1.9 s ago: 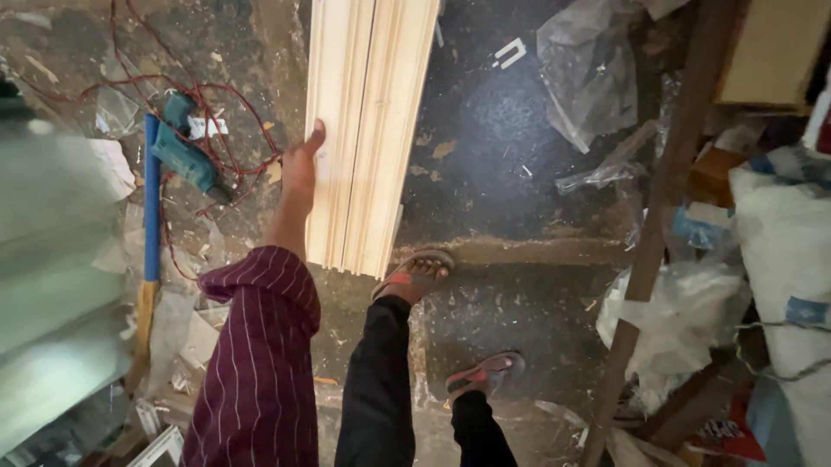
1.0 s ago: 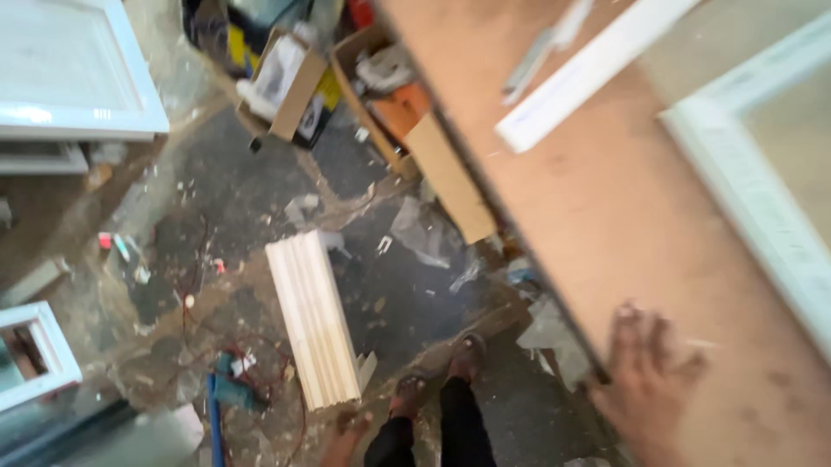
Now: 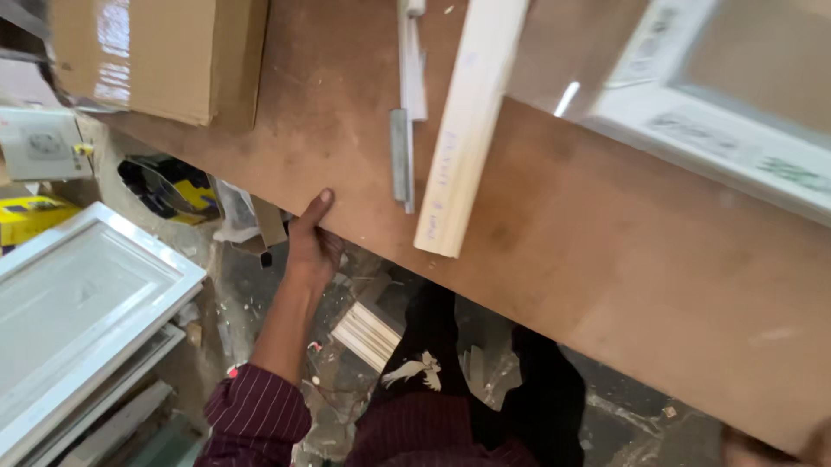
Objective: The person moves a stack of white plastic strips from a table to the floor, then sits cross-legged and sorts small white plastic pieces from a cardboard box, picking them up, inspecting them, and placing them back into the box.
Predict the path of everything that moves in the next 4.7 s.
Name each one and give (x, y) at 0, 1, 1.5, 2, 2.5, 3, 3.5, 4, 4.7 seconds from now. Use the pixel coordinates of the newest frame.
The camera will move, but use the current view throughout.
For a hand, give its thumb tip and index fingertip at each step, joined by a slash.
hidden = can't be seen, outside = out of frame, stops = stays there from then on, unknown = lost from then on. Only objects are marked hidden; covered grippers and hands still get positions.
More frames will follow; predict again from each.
cardboard box of white plastic parts: (436, 243) (436, 243) (436, 243) (436, 243) (448, 206) (452, 240) (500, 335) (527, 323) (500, 306)
left hand: (327, 186)/(331, 175) (323, 208)/(338, 191) (329, 206)/(345, 192) (326, 238)/(344, 219) (442, 228)/(442, 207) (446, 272)/(454, 253) (462, 355)/(467, 354) (489, 332)/(497, 331) (465, 316)/(465, 312)
right hand: (689, 397)/(704, 386) (513, 315)/(527, 305) (447, 309)/(458, 293) (540, 355)/(572, 355) (497, 332)/(524, 325) (513, 336)/(538, 331) (529, 420)/(551, 440) (513, 382)/(527, 381) (501, 332)/(510, 319)

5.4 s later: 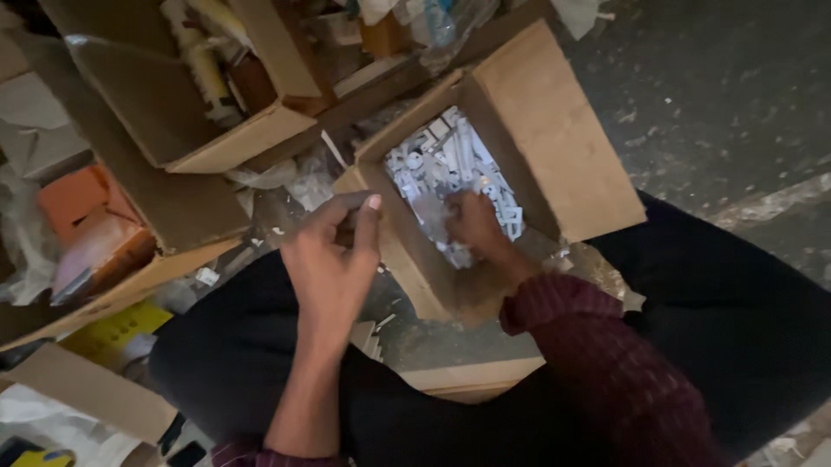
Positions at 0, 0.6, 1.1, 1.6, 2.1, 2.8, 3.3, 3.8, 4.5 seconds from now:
small clear plastic wrapper: (436, 218) (442, 228) (389, 209) (204, 74) hidden hidden hidden hidden hidden
bunch of white U-shaped plastic clips: hidden hidden hidden hidden hidden hidden hidden (487, 209) (456, 241)
left hand: (370, 202)/(369, 199) (399, 244)/(399, 209) (385, 212)/(393, 202) (199, 102)/(173, 79) (348, 206)/(361, 197) (341, 188)/(355, 174) (339, 194)/(350, 178) (353, 203)/(360, 186) (464, 276)/(447, 234)
right hand: (454, 222)/(451, 204) (456, 248)/(444, 227) (508, 272)/(507, 215) (520, 264)/(522, 202) (485, 208)/(481, 187) (504, 234)/(513, 209) (499, 234)/(509, 209) (488, 214)/(482, 198) (457, 241)/(444, 197)

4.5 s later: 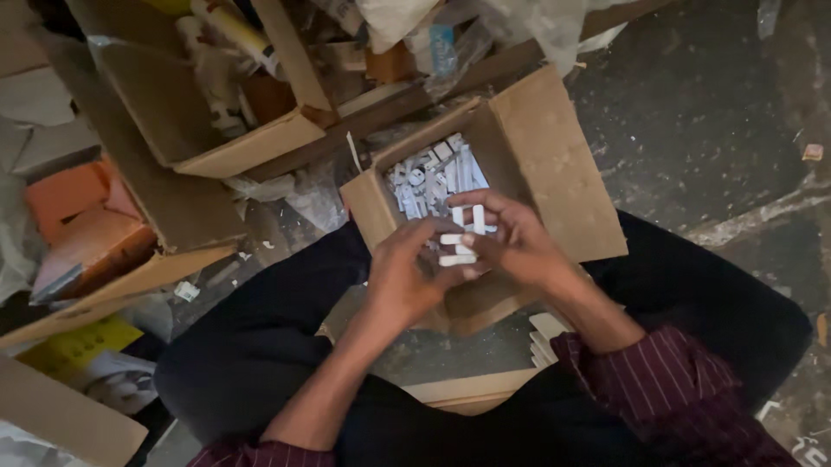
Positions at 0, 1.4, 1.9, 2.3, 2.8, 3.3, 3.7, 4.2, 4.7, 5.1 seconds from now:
bunch of white U-shaped plastic clips: (464, 237) (438, 249) (437, 236) (460, 236) (468, 259) (456, 250) (449, 242) (433, 252) (383, 235) (354, 234)
left hand: (472, 270)/(458, 229) (443, 229)/(443, 217) (403, 217)/(414, 202) (451, 259)/(444, 217) (473, 276)/(476, 230) (463, 261)/(459, 224) (422, 232)/(453, 221) (418, 227)/(456, 228) (369, 205)/(400, 225) (347, 204)/(374, 226)
right hand: (463, 239)/(451, 199) (438, 262)/(431, 198) (461, 247)/(448, 194) (483, 218)/(473, 194) (468, 231)/(444, 218) (470, 244)/(449, 196) (470, 236)/(463, 184) (446, 247)/(444, 233) (474, 214)/(475, 209) (452, 245)/(448, 233)

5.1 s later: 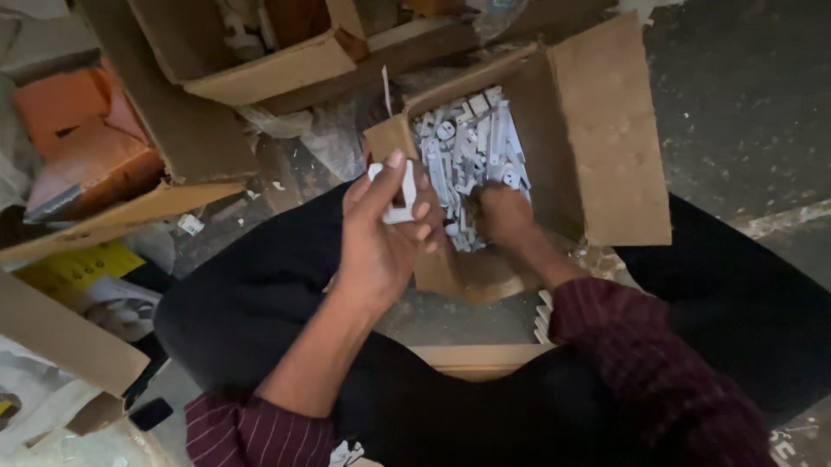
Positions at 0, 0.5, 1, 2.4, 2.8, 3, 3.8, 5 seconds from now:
bunch of white U-shaped plastic clips: (393, 192) (390, 176) (384, 174) (413, 210) (416, 216) (422, 223) (418, 210) (423, 204)
left hand: (390, 157)/(416, 186) (385, 140)/(412, 171) (381, 141)/(408, 173) (466, 226)/(442, 220) (471, 237)/(453, 228) (475, 250)/(460, 235) (472, 248)/(466, 182) (437, 183)/(445, 193)
right hand: (475, 213)/(472, 199) (457, 208)/(472, 196) (459, 194)/(470, 178) (485, 217)/(474, 202) (500, 230)/(496, 218) (499, 226)/(496, 214) (493, 224)/(496, 210) (447, 227)/(459, 216)

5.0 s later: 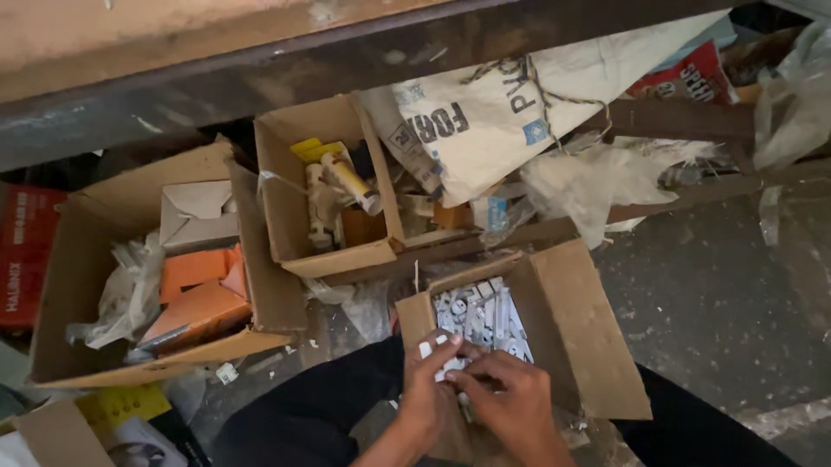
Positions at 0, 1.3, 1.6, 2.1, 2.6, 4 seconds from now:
bunch of white U-shaped plastic clips: (441, 357) (418, 350) (414, 346) (416, 348) (417, 348) (453, 364)
left hand: (452, 341)/(458, 350) (397, 311)/(429, 330) (394, 304)/(428, 325) (402, 302)/(431, 336) (408, 303)/(431, 336) (489, 370)/(485, 366)
right hand: (459, 377)/(468, 369) (512, 374)/(518, 355) (490, 366)/(489, 350) (464, 397)/(487, 403) (460, 391)/(485, 379) (507, 414)/(493, 378)

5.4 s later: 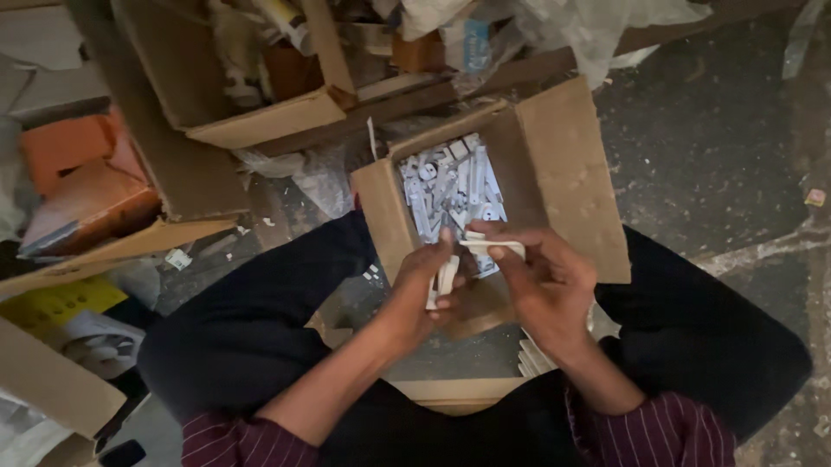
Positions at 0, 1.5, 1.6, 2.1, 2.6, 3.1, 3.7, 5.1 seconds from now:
bunch of white U-shaped plastic clips: (443, 278) (438, 277) (435, 278) (419, 274) (422, 282) (426, 280) (420, 279) hidden
white U-shaped plastic clip: (493, 246) (463, 255) (456, 254) (446, 268) (438, 299) (482, 266) (452, 293) hidden
left hand: (444, 230)/(465, 266) (426, 229)/(453, 236) (426, 231)/(457, 235) (393, 206)/(420, 244) (408, 210)/(456, 256) (421, 217)/(457, 265) (440, 221)/(442, 272) (460, 249)/(458, 275)
right hand: (496, 250)/(495, 234) (473, 263)/(468, 250) (464, 263)/(462, 250) (453, 276)/(453, 262) (475, 288)/(457, 273) (487, 275)/(480, 260) (501, 307)/(471, 280) (467, 312)/(459, 289)

